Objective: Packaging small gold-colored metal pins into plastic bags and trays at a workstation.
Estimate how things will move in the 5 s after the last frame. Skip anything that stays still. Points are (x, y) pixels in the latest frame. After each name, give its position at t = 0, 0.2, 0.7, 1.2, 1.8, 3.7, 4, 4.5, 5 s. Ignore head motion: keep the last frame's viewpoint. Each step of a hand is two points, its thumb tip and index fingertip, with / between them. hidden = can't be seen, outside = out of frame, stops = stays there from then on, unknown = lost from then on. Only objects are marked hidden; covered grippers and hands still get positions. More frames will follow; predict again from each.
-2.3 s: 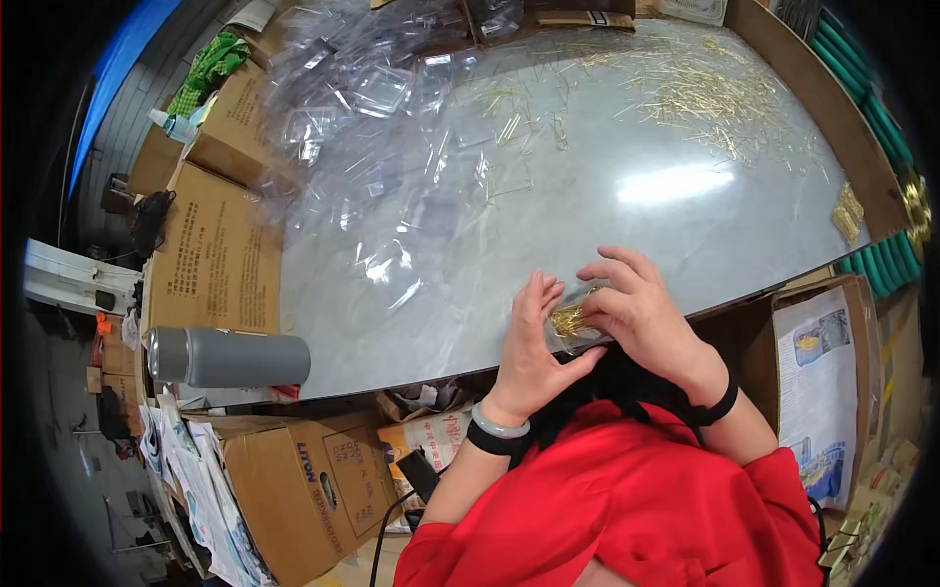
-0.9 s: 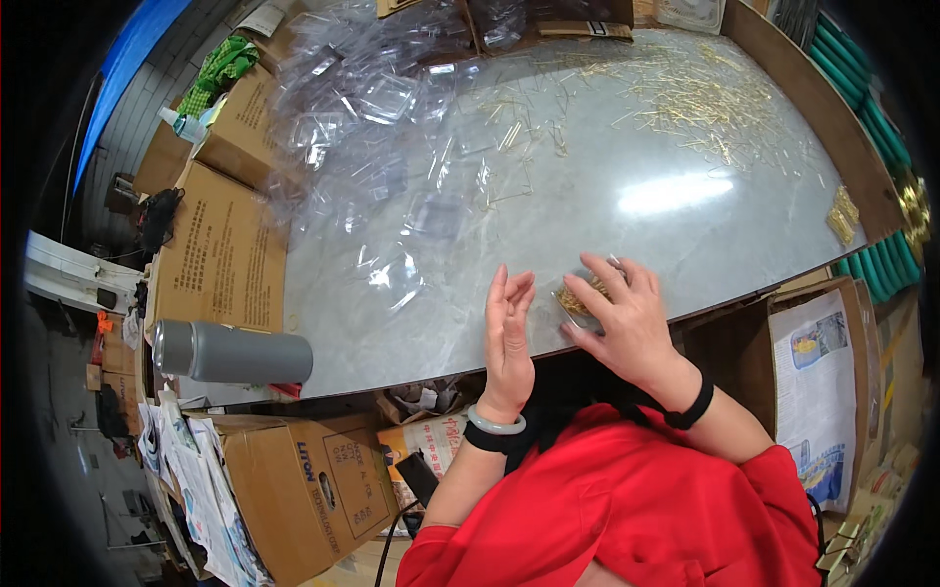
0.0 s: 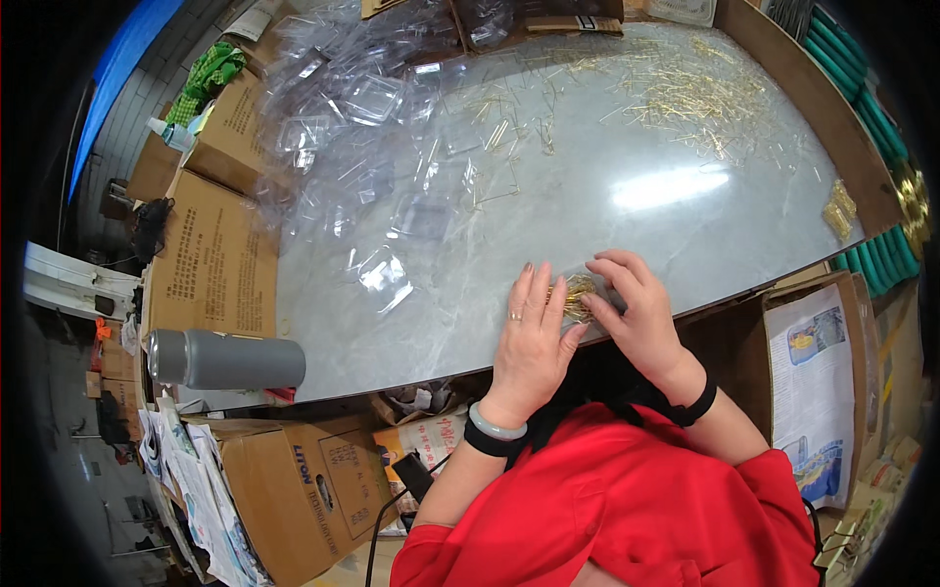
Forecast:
clear plastic tray of gold pins: (573, 301) (568, 301) (568, 295) (568, 290) (568, 292) (525, 282) (493, 284) (471, 260) (471, 260)
small bunch of gold pins: (507, 125) (507, 125) (507, 125) (510, 128) (580, 188) (635, 234) (630, 234) (609, 259) (570, 251)
left hand: (578, 325)/(560, 279) (574, 325)/(563, 284) (580, 314)/(558, 289) (594, 323)/(554, 276) (601, 319)/(554, 266) (541, 312)/(508, 261) (555, 311)/(534, 265) (589, 304)/(573, 274) (566, 312)/(532, 262)
right hand: (591, 300)/(592, 260) (589, 326)/(583, 292) (598, 173)/(576, 155) (482, 109)/(479, 93) (597, 220)/(570, 207) (688, 279)/(708, 225) (612, 288)/(614, 238) (622, 291)/(644, 240) (591, 288)/(580, 251)

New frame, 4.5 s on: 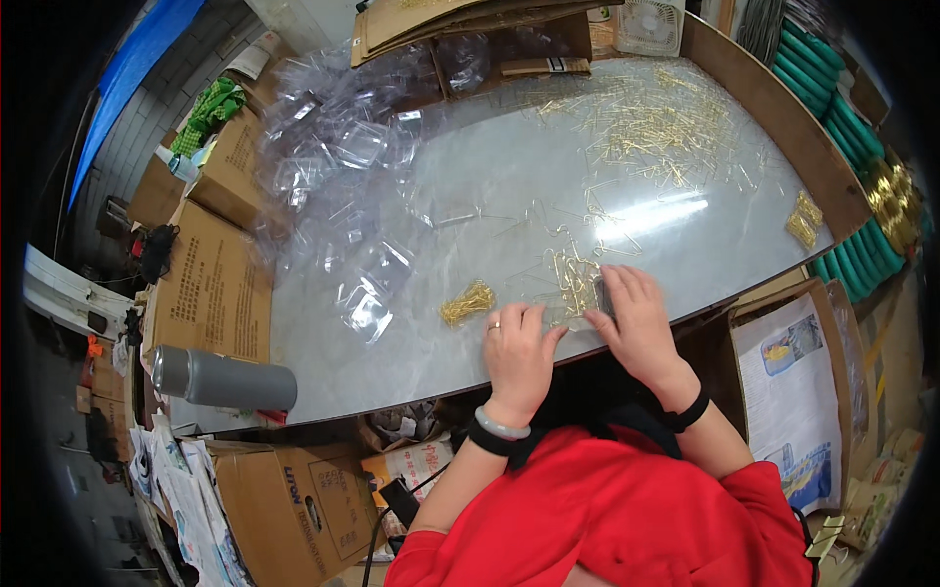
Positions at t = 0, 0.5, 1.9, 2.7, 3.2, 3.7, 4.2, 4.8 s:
small bunch of gold pins: (574, 288) (537, 283) (554, 299) (570, 319) (567, 315) (564, 317) (531, 317) (538, 319)
left hand: (555, 330)/(538, 303) (533, 338)/(501, 294) (564, 333)/(541, 284) (564, 342)/(562, 300) (562, 335)/(558, 297) (560, 335)/(552, 290) (516, 354)/(517, 288) (536, 340)/(516, 297)
right hand: (585, 317)/(604, 268) (556, 316)/(544, 282) (578, 331)/(572, 317) (604, 296)/(589, 279) (592, 305)/(579, 290) (576, 324)/(572, 298) (558, 324)/(548, 301) (550, 339)/(552, 298)

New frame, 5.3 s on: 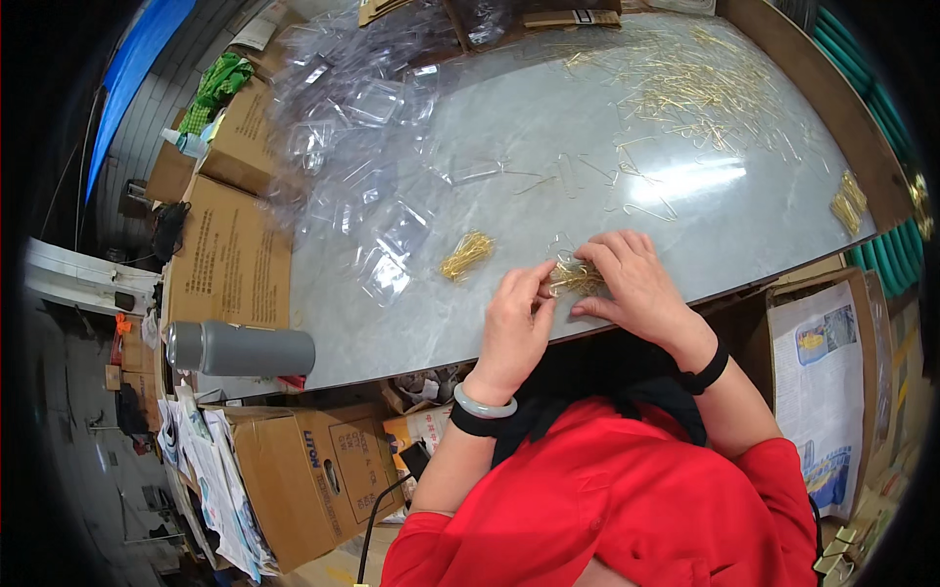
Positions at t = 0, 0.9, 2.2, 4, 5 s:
small bunch of gold pins: (573, 274) (580, 279) (572, 283) (570, 287) (592, 280)
left hand: (554, 304)/(551, 262) (584, 304)/(563, 253) (564, 312)/(552, 244) (552, 307)/(530, 263) (580, 300)/(587, 255)
right hand: (579, 300)/(581, 256) (622, 294)/(621, 254) (588, 300)/(572, 253) (587, 303)/(571, 261) (604, 293)/(590, 251)

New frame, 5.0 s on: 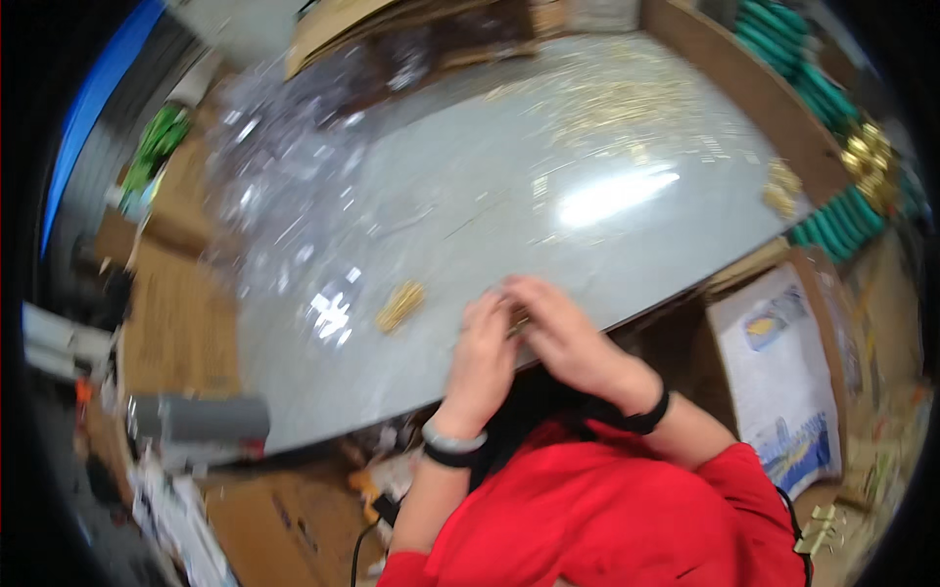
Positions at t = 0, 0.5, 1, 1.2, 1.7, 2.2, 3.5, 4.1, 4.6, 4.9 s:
small bunch of gold pins: (517, 317) hidden hidden hidden hidden (493, 324) (486, 334) (477, 337) (490, 334) (513, 330)
left hand: (510, 338)/(509, 294) (506, 337)/(488, 295) (491, 339)/(461, 293) (474, 336)/(459, 296) (487, 339)/(472, 293) (488, 345)/(477, 301) (495, 348)/(457, 287) (475, 359)/(458, 342) (501, 358)/(475, 310) (500, 353)/(493, 312)
right hand: (531, 327)/(510, 290) (470, 331)/(472, 274) (471, 335)/(462, 296) (487, 337)/(480, 312) (473, 333)/(468, 284) (512, 330)/(506, 281) (498, 342)/(481, 307) (501, 355)/(482, 327) (512, 341)/(492, 319) (517, 347)/(507, 290)

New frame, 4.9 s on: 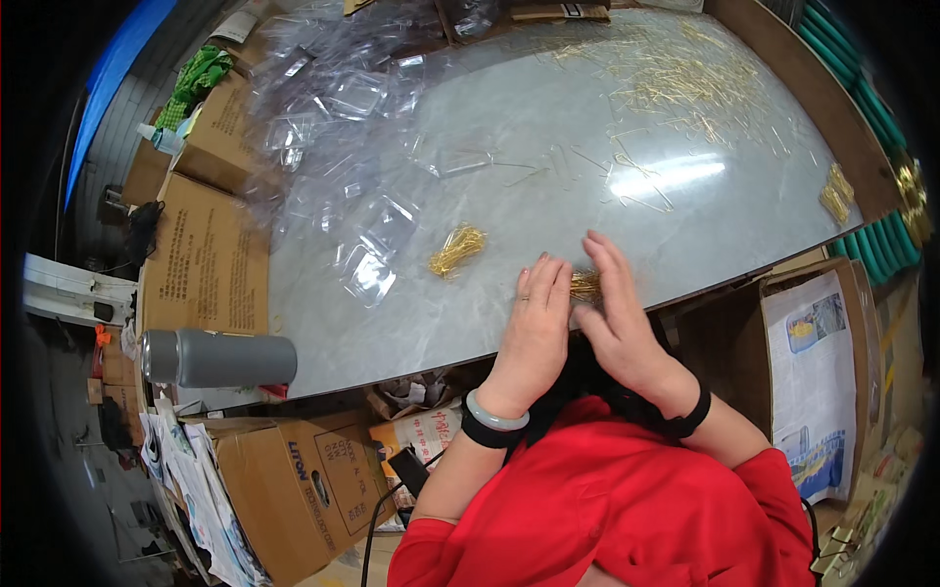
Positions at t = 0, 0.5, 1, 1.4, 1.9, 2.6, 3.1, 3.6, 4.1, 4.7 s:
clear plastic tray of gold pins: (458, 249) (458, 249) (458, 249) (471, 254) (551, 327) (570, 389) (579, 443) (583, 471) (591, 452) (575, 402)
small bunch of gold pins: (583, 286) (570, 287) (556, 287) (575, 266) (589, 260) stops
left hand: (563, 309)/(564, 264) (555, 309)/(557, 266) (424, 289)/(431, 288) (442, 271)/(448, 276) (515, 340)/(519, 333) (526, 379)/(561, 356) (566, 440)/(574, 403) (555, 450)/(587, 424) (554, 431)/(588, 404) (542, 408)/(557, 372)
right hand: (585, 305)/(585, 242) (584, 298)/(568, 265) (582, 298)/(571, 272) (597, 280)/(589, 255) (580, 305)/(579, 272) (604, 384)/(601, 379) (602, 436)/(596, 424) (601, 466)/(588, 464) (605, 462)/(595, 441) (588, 404)/(593, 365)

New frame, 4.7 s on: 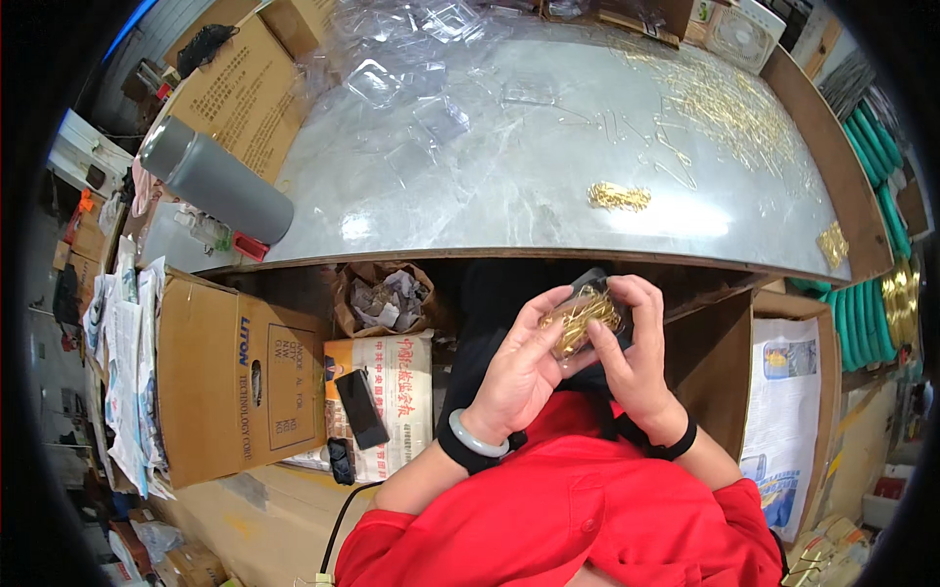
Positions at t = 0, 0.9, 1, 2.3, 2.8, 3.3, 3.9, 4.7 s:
clear plastic tray of gold pins: (583, 317) (574, 298) (577, 299) (591, 314) (589, 311) (582, 205) (593, 217) (596, 212)
small bunch of gold pins: (618, 197) (618, 197) (618, 197) (606, 209) (587, 289) (584, 197) (596, 207) (600, 204)
left hand: (548, 315)/(568, 287) (548, 289)/(567, 265) (554, 289)/(572, 265) (584, 319)/(591, 287) (588, 315)/(595, 279) (584, 215)/(579, 175) (580, 221)/(573, 187) (584, 215)/(576, 184)
right hand: (592, 327)/(609, 282) (595, 297)/(588, 263) (598, 298)/(593, 264) (621, 229)/(615, 202) (611, 310)/(600, 284) (605, 208)/(595, 188) (645, 312)/(627, 292) (567, 274)/(564, 257)

